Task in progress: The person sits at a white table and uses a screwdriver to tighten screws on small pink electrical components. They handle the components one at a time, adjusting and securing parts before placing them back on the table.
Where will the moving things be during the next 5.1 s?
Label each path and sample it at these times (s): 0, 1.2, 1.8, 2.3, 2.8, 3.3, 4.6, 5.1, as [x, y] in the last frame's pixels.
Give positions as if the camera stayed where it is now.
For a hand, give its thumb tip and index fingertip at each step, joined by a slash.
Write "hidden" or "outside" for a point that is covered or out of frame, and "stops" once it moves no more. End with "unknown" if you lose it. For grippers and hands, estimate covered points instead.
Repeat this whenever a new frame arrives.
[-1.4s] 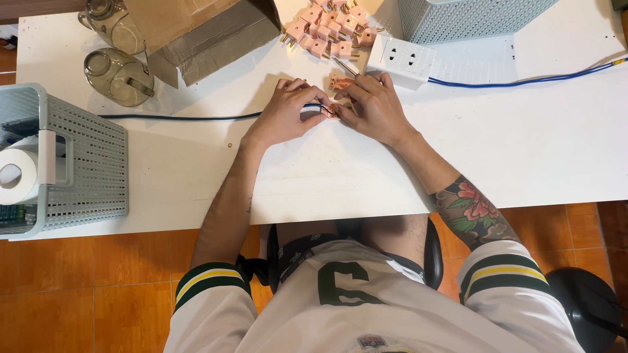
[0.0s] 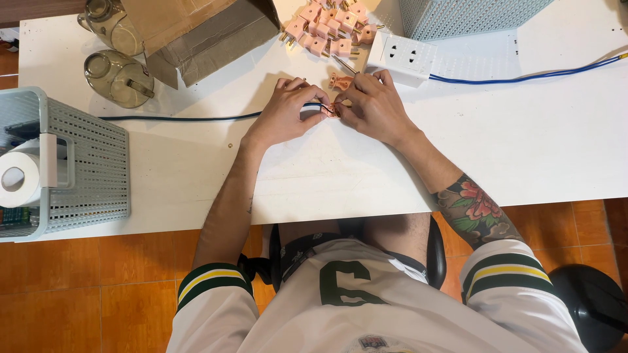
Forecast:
left hand: [325, 117]/[327, 106] [324, 117]/[327, 105] [324, 117]/[326, 106] [324, 117]/[327, 106] [324, 118]/[326, 106] [328, 118]/[326, 106] [330, 112]/[328, 112] [329, 100]/[329, 103]

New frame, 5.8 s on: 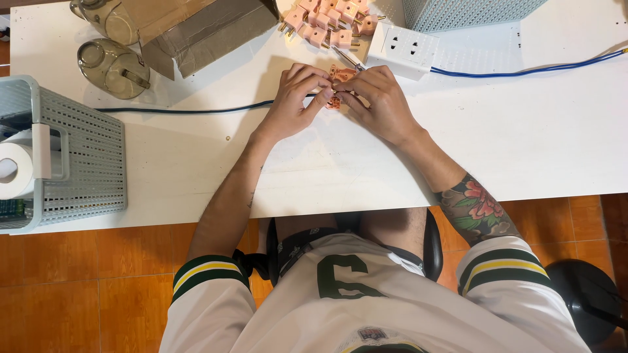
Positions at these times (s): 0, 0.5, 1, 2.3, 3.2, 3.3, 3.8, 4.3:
left hand: [331, 90]/[332, 93] [334, 95]/[335, 91] [329, 101]/[326, 100] stops
right hand: [339, 94]/[337, 88] [336, 97]/[336, 88] [342, 106]/[344, 98] [339, 104]/[342, 100] [340, 105]/[334, 99] [348, 108]/[335, 100] [343, 105]/[340, 103] [344, 105]/[342, 103]

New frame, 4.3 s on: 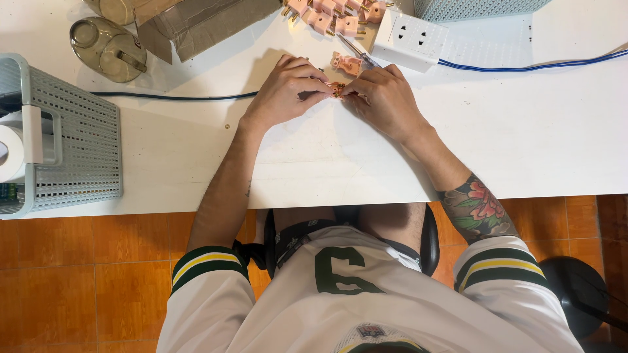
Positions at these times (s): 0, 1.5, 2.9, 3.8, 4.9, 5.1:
right hand: [347, 96]/[345, 94] [348, 97]/[348, 94] [336, 89]/[348, 88] [341, 94]/[344, 88] stops

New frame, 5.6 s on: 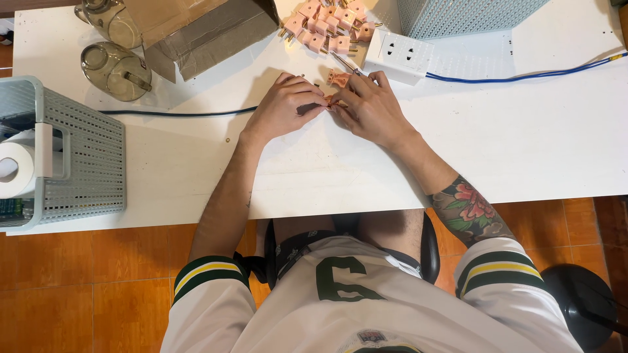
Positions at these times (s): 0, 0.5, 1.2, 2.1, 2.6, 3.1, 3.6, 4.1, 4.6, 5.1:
clear-handled tester screwdriver: [348, 66] [348, 66] [348, 66] [348, 66] [348, 66] [348, 66] [348, 66] [348, 66] [354, 72] [364, 66]
right hand: [335, 106]/[339, 102] [334, 104]/[342, 102] [337, 106]/[338, 101] [333, 105]/[340, 96] [335, 106]/[338, 101] [336, 107]/[338, 101] [335, 103]/[340, 101] [329, 106]/[338, 99] [361, 84]/[369, 82] [360, 71]/[363, 60]

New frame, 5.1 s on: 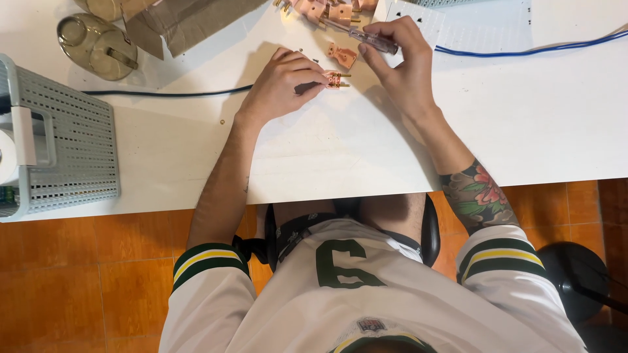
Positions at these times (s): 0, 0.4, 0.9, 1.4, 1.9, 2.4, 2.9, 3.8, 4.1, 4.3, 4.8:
clear-handled tester screwdriver: [367, 38] [365, 49] [352, 60] [349, 63] [345, 65] [342, 67] [342, 68] [374, 35] [373, 32] [369, 35] [371, 45]
left hand: [326, 84]/[327, 86] [325, 82]/[329, 86] [325, 83]/[331, 87] [324, 83]/[328, 89] [320, 82]/[326, 90] [320, 84]/[326, 89] [321, 83]/[321, 93] [323, 87]/[329, 72] [324, 87]/[329, 69] [323, 80]/[328, 66] [327, 61]/[329, 44]
right hand: [362, 44]/[366, 32] [366, 51]/[362, 33] [349, 65]/[353, 52] [336, 74]/[356, 42] [339, 70]/[341, 49] [343, 68]/[337, 52] [339, 69]/[335, 59] [375, 35]/[389, 23] [372, 33]/[385, 26] [370, 41]/[379, 36] [369, 52]/[366, 41]

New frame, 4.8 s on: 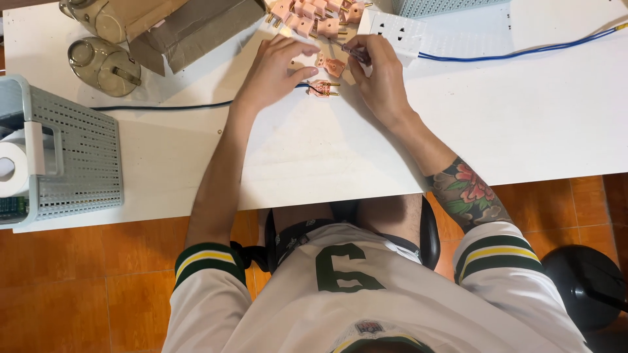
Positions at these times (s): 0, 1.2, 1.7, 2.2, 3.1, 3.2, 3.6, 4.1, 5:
clear-handled tester screwdriver: [355, 52] [367, 38] [363, 41] [360, 47] [341, 65] [340, 65] [332, 68] [329, 71] [327, 70]
left hand: [316, 70]/[318, 53] [323, 81]/[321, 70] [326, 97]/[326, 84] [326, 95]/[323, 87] stops
right hand: [355, 59]/[351, 49] [362, 38]/[370, 22] [359, 40]/[370, 16] [357, 47]/[369, 17] [337, 67]/[343, 42] [335, 68]/[342, 44] [337, 67]/[329, 43] [325, 69]/[326, 52] [328, 68]/[321, 53]

